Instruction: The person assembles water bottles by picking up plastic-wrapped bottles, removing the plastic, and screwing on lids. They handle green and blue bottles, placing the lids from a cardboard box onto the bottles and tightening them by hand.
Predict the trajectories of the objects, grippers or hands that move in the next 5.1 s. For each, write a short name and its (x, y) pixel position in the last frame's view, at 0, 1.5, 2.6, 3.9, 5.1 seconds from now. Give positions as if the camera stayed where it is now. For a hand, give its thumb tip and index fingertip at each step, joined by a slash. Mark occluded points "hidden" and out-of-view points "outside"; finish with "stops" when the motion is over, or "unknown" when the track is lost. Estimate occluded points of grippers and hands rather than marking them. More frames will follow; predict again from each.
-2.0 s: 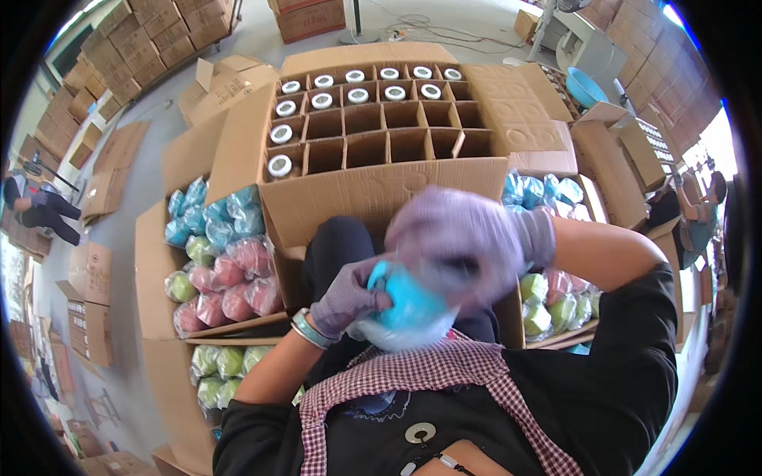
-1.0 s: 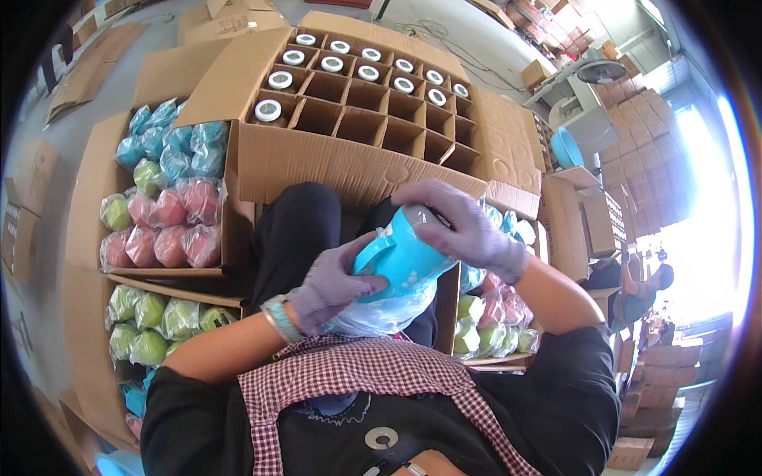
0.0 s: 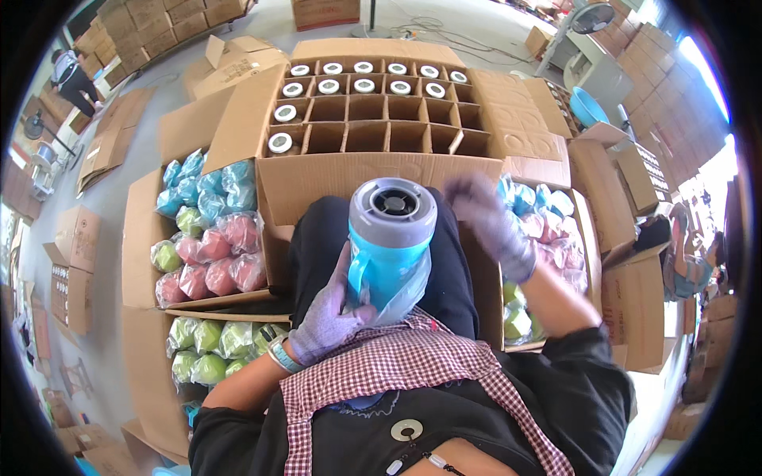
blue flask body in plastic bag: (387, 268) (273, 338) (203, 390) (174, 382) hidden
grey screw cap: (393, 211) (199, 376) hidden hidden hidden
green flask body in plastic bag: hidden hidden hidden (106, 331) (388, 228)
left hand: (376, 310)/(350, 240) (192, 381)/(198, 364) (179, 395)/(180, 398) (103, 362)/(85, 342) (343, 183)/(353, 172)
right hand: (446, 214)/(437, 200) (283, 333)/(272, 282) (233, 276)/(214, 263) (251, 302)/(246, 294) (390, 193)/(388, 166)

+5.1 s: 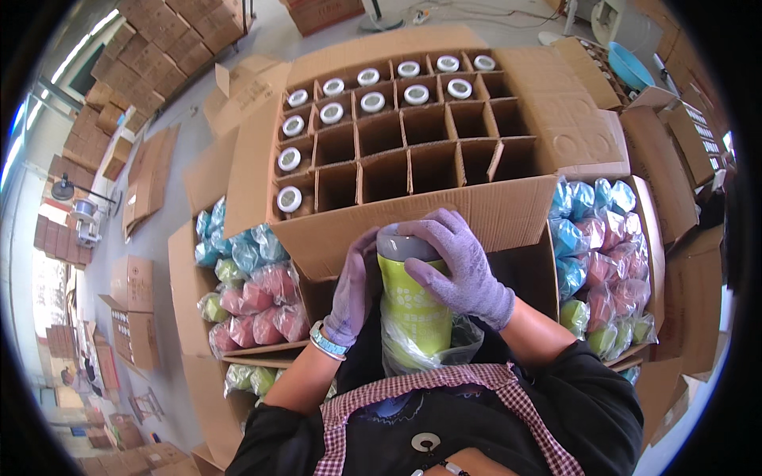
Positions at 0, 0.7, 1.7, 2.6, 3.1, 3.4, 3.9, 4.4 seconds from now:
green flask body in plastic bag: (416, 303) (410, 279) (398, 285) (396, 291) (411, 304) (416, 299) (393, 297) (391, 293)
grey screw cap: (408, 242) (424, 230) (409, 230) (398, 240) (397, 255) (429, 239) (427, 235) (410, 205)
left hand: (359, 257)/(374, 227) (444, 256)/(438, 206) (355, 240)/(316, 173) (368, 229)/(399, 206) (385, 251)/(397, 235) (358, 178)/(414, 180) (361, 177)/(407, 156) (344, 210)/(376, 162)
right hand: (412, 269)/(407, 231) (424, 176)/(384, 204) (463, 171)/(431, 189) (416, 238)/(414, 231) (420, 245)/(414, 245) (511, 239)/(496, 160) (486, 189)/(453, 150) (477, 180)/(434, 179)

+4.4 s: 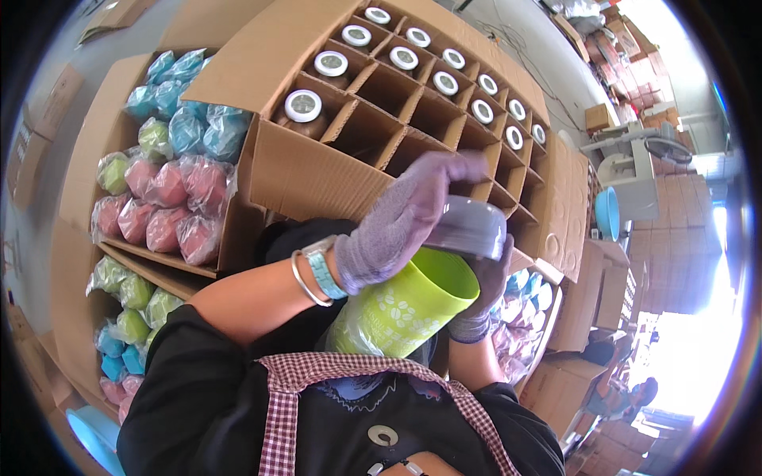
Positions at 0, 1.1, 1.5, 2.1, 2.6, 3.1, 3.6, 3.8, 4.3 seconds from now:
green flask body in plastic bag: (402, 307) (420, 299) (420, 299) (420, 299) (427, 316) (435, 322) (408, 316) (434, 316) (379, 360)
grey screw cap: (462, 226) (356, 119) (315, 94) (461, 187) (462, 260) (460, 271) (434, 250) (457, 257) (439, 358)
silver glass flask liner: (482, 111) (560, 104) (469, 158) (459, 269) hidden hidden hidden hidden hidden
left hand: (449, 208)/(470, 167) (366, 112)/(394, 97) (369, 86)/(373, 85) (365, 117)/(379, 114) (414, 291)/(434, 244) (463, 337)/(454, 248) (370, 219)/(389, 205) (365, 245)/(387, 187) (410, 310)/(429, 294)
right hand: (509, 239)/(474, 209) (563, 117)/(587, 93) (460, 336)/(496, 213) (502, 227)/(469, 177) (449, 297)/(448, 240) (448, 223)/(425, 223) (461, 326)/(445, 272) (470, 309)/(472, 251) (449, 419)/(432, 389)

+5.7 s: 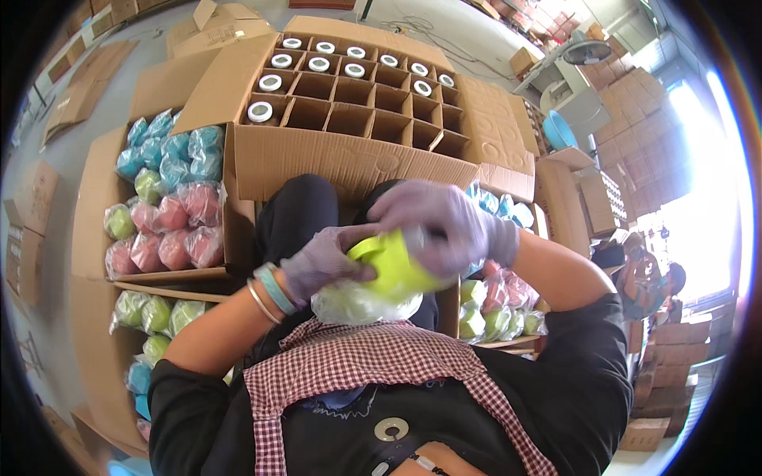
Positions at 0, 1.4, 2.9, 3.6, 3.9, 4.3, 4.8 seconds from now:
green flask body in plastic bag: (387, 269) (363, 262) (151, 179) (129, 185) stops
grey screw cap: (431, 244) (376, 206) (105, 209) hidden hidden hidden hidden
left hand: (379, 285)/(386, 242) (340, 317)/(330, 222) (97, 203)/(115, 191) (118, 157)/(107, 165) (190, 182)/(188, 183) (175, 181)/(171, 178) (105, 148)/(105, 132)
right hand: (415, 244)/(389, 231) (406, 242)/(404, 219) (165, 180)/(171, 124) (190, 165)/(181, 134) (256, 193)/(242, 163) (281, 192)/(267, 169) (294, 189)/(279, 165)

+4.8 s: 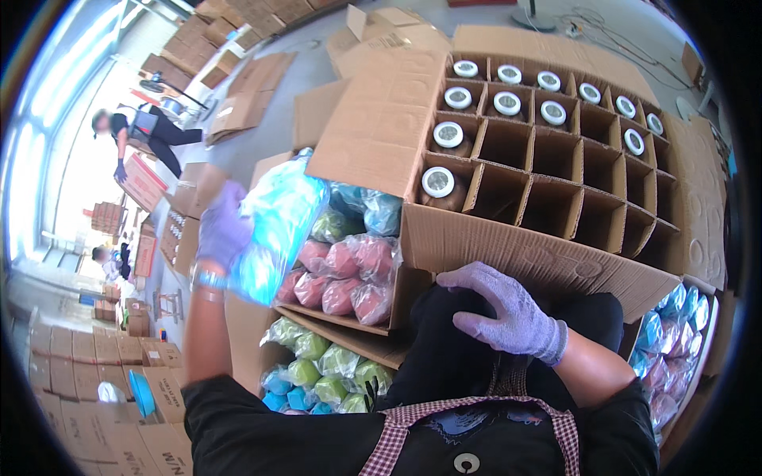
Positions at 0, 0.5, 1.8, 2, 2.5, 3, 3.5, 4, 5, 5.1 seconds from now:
blue flask body in plastic bag: (276, 232) (539, 422) (565, 395) (562, 377) (553, 360) (552, 346) stops
grey screw cap: hidden (586, 324) (580, 343) (578, 315) (578, 296) (563, 226) (524, 257) (441, 224) (568, 264) (577, 274)
silver glass flask liner: (633, 142) (633, 142) (633, 142) (633, 142) (633, 142) (633, 142) (627, 140) (613, 197) (592, 318) (592, 318)
left hand: (246, 214)/(242, 198) (448, 350)/(469, 291) (543, 409)/(574, 351) (535, 396)/(548, 298) (540, 330)/(534, 247) (554, 259)/(528, 181) (498, 222)/(529, 240) (506, 193)/(490, 138) (550, 298)/(559, 218) (546, 305)/(562, 232)
right hand: (459, 320)/(447, 281) (547, 426)/(599, 299) (586, 281)/(573, 256) (612, 338)/(591, 278) (599, 366)/(605, 280) (605, 226)/(590, 183) (625, 141)/(618, 114) (625, 287)/(692, 184) (591, 269)/(570, 238) (594, 277)/(574, 249)

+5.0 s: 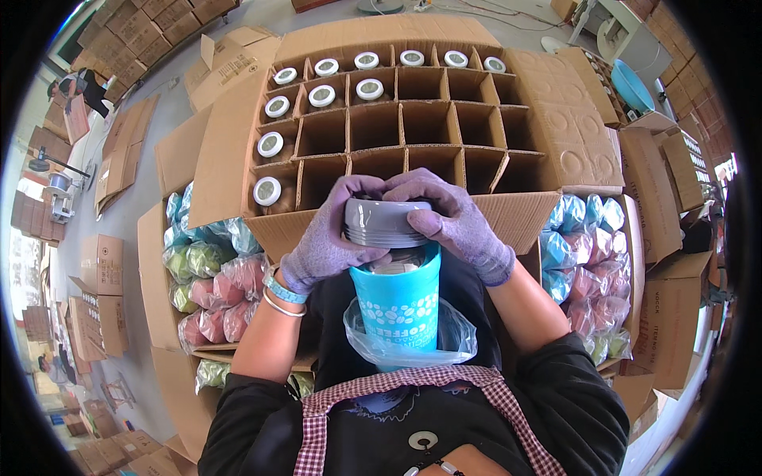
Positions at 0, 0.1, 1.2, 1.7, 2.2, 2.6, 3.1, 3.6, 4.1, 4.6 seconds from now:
blue flask body in plastic bag: (398, 303) (398, 303) (398, 303) (397, 305) (389, 437) (416, 404) (444, 374) (394, 413) (396, 413) (406, 396)
grey screw cap: (387, 221) (395, 227) (399, 241) (392, 247) (407, 411) (495, 366) (484, 334) (453, 426) (440, 407) (432, 329)
left hand: (387, 257)/(379, 182) (371, 266)/(385, 193) (338, 248)/(346, 209) (364, 249)/(366, 235) (435, 364)/(414, 299) (423, 399)/(438, 331) (459, 396)/(456, 336) (412, 417)/(430, 344) (377, 435)/(412, 342) (398, 415)/(379, 329)
right hand: (409, 217)/(390, 196) (415, 224)/(395, 205) (442, 299)/(416, 222) (432, 342)/(399, 291) (422, 441)/(387, 418) (463, 407)/(419, 376) (462, 364)/(441, 319) (452, 428)/(409, 380) (465, 411)/(453, 391) (463, 312)/(464, 297)

